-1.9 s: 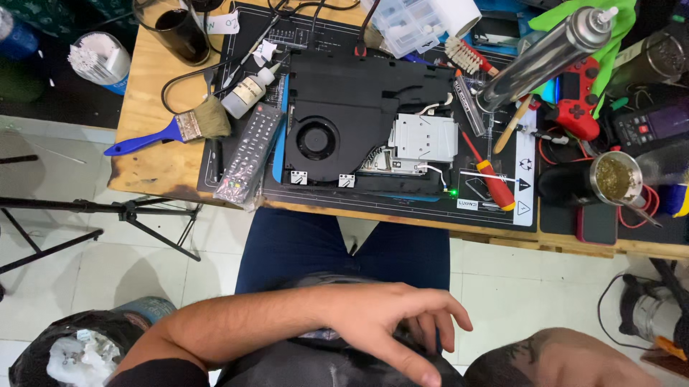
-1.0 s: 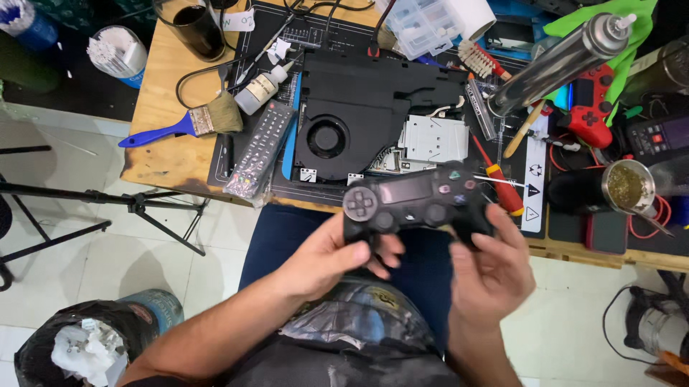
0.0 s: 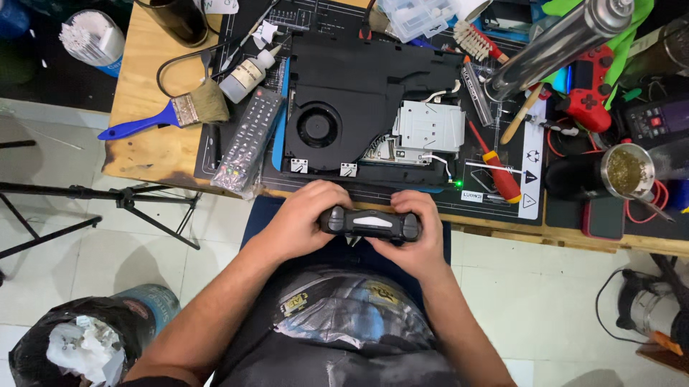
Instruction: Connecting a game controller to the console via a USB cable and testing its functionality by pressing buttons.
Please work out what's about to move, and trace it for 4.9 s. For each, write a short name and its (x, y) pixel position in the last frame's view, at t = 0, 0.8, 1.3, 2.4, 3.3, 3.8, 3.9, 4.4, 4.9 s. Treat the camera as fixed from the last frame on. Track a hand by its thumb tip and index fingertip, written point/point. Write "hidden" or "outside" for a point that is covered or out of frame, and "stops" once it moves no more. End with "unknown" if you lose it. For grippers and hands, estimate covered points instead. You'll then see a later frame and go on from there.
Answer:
black game controller: (370, 224) (369, 221) (370, 218) (374, 204) stops
left hand: (340, 222)/(352, 207) (341, 224)/(347, 205) (343, 220)/(348, 204) (356, 226)/(349, 207) (349, 219)/(351, 205) (349, 222)/(349, 206) (353, 225)/(351, 206) (350, 222)/(349, 206) (347, 217)/(346, 206)
right hand: (366, 235)/(399, 213) (387, 207)/(395, 208) (391, 209)/(396, 208) (399, 219)/(403, 205) (397, 226)/(397, 218) (395, 226)/(400, 213) (394, 223)/(402, 208) (398, 229)/(399, 215) (399, 222)/(399, 218)

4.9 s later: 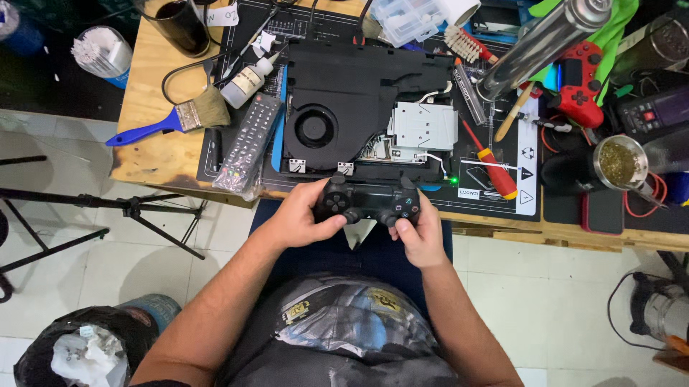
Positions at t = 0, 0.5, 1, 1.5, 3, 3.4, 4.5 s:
left hand: (345, 214)/(344, 204) (351, 220)/(348, 203) (350, 221)/(348, 203) (349, 219)/(346, 203) (352, 222)/(348, 204) (350, 221)/(348, 203) (354, 227)/(350, 203)
right hand: (396, 218)/(396, 215) (391, 221)/(397, 215) (390, 218)/(398, 203) (387, 222)/(395, 207) (390, 215)/(397, 205) (391, 211)/(399, 205) (388, 220)/(395, 199)

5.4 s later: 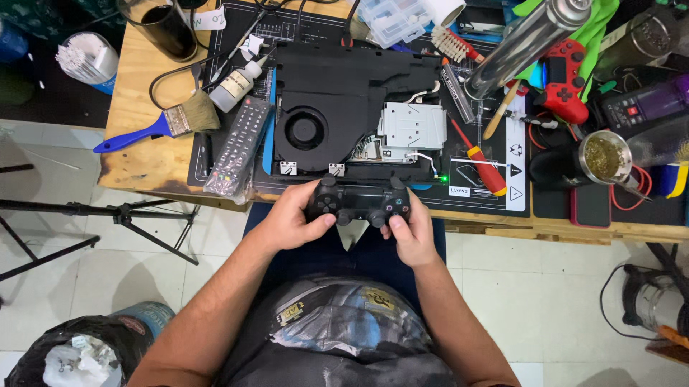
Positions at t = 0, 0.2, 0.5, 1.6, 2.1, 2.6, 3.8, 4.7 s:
left hand: (334, 214)/(339, 203) (341, 222)/(339, 205) (334, 215)/(336, 202) (334, 213)/(340, 202) (334, 216)/(338, 203) (340, 224)/(340, 203) (333, 216)/(341, 200) (345, 227)/(340, 201)
right hand: (389, 216)/(385, 212) (381, 222)/(388, 211) (387, 216)/(386, 215) (384, 217)/(385, 210) (385, 219)/(386, 214) (384, 221)/(386, 212) (387, 219)/(385, 215) (374, 219)/(384, 203)

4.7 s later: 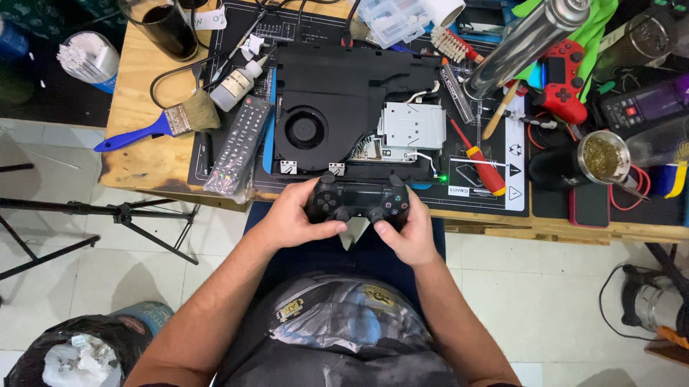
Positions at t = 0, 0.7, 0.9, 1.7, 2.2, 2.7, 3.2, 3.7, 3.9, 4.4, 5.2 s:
right hand: (373, 218)/(383, 202) (382, 213)/(385, 204) (390, 211)/(384, 211) (370, 220)/(384, 201) (379, 216)/(389, 204) (369, 219)/(385, 202) (374, 217)/(386, 200) (376, 218)/(384, 204) (379, 218)/(385, 209) (368, 221)/(386, 204) (370, 222)/(386, 203)

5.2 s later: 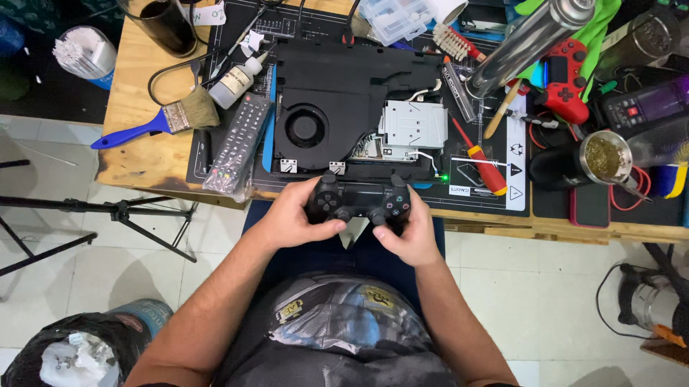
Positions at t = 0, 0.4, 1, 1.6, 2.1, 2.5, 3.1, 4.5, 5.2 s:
left hand: (344, 224)/(340, 201) (345, 226)/(341, 203) (344, 228)/(340, 202) (341, 220)/(341, 199) (344, 225)/(341, 201) (343, 221)/(339, 200) (344, 219)/(340, 200) (340, 206)/(338, 196) (342, 224)/(339, 204)

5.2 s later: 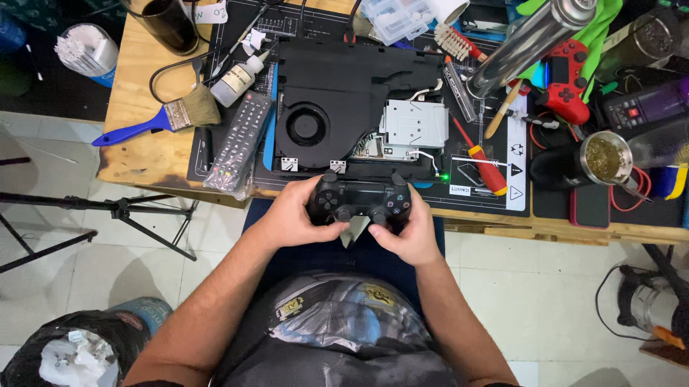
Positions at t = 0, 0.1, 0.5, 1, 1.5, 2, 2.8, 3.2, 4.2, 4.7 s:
right hand: (364, 221)/(385, 205) (367, 220)/(386, 204) (374, 217)/(387, 200) (376, 220)/(388, 198) (378, 213)/(386, 196) (370, 222)/(385, 200) stops

